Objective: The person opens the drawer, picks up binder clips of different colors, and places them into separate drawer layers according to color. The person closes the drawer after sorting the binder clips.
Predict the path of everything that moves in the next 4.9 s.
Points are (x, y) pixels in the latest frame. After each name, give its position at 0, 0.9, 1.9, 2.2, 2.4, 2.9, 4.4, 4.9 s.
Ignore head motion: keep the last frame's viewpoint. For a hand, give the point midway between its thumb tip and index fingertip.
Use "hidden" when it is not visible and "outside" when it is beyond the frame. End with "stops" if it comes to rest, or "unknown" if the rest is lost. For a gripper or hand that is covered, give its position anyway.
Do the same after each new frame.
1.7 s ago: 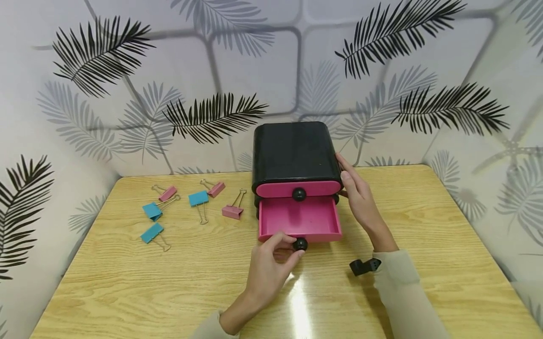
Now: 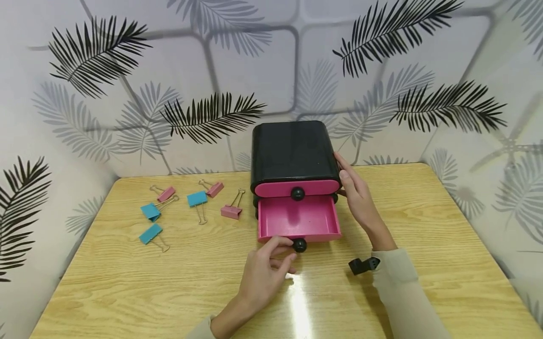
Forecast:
left hand: (295, 244) (270, 237) (236, 199) (235, 201) (233, 202) (234, 207) (233, 204) (233, 201)

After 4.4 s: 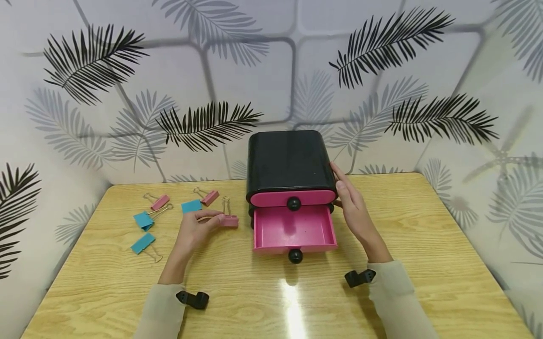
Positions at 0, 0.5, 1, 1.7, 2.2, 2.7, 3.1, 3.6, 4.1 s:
pink binder clip: (228, 219) (227, 214) (228, 213) (229, 210) (231, 214) (233, 218) (235, 220) (240, 222) (244, 223)
left hand: (228, 212) (228, 209) (228, 209) (229, 206) (231, 210) (235, 213) (237, 215) (242, 216) (245, 217)

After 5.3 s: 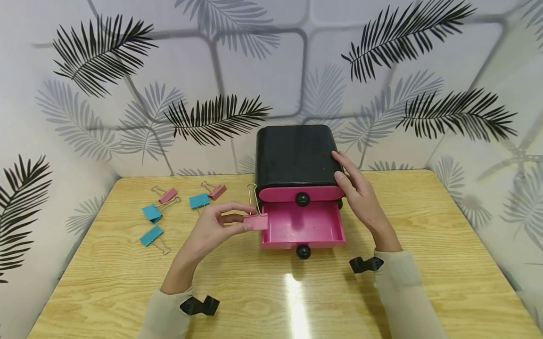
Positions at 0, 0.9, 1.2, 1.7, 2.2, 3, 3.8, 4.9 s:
pink binder clip: (256, 221) (268, 222) (272, 223) (277, 227) (279, 231) (282, 233) (279, 234) (287, 235)
left hand: (256, 215) (266, 218) (267, 219) (272, 222) (276, 226) (279, 227) (277, 230) (285, 231)

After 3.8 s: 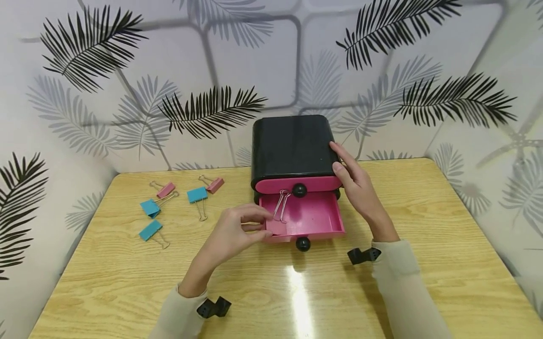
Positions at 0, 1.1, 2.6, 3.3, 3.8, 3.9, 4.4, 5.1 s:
pink binder clip: (277, 226) (285, 227) (297, 222) (310, 223) (320, 225) stops
left hand: (274, 222) (283, 223) (291, 216) (305, 218) (313, 221) (315, 221) (317, 222) (302, 221)

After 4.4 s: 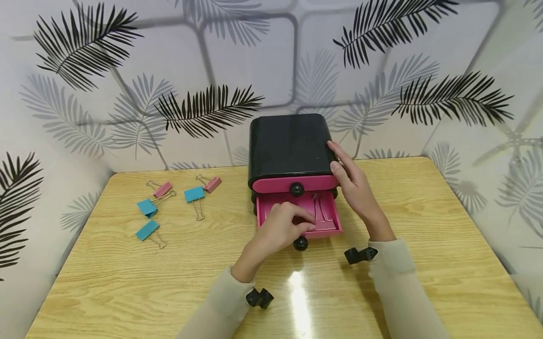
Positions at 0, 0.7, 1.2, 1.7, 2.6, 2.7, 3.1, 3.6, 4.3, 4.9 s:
left hand: (314, 221) (299, 220) (278, 217) (255, 190) (227, 171) (226, 172) (226, 175) (221, 183) stops

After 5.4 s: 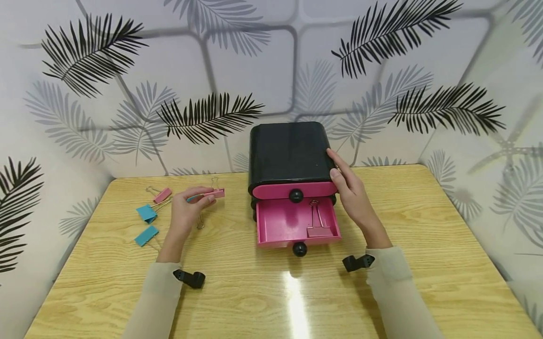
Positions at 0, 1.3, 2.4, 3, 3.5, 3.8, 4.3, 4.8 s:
pink binder clip: (215, 193) (215, 198) (215, 202) (218, 202) (224, 212) (233, 219) (244, 224) (254, 228)
left hand: (219, 191) (216, 196) (214, 198) (218, 200) (224, 209) (231, 215) (242, 219) (250, 222)

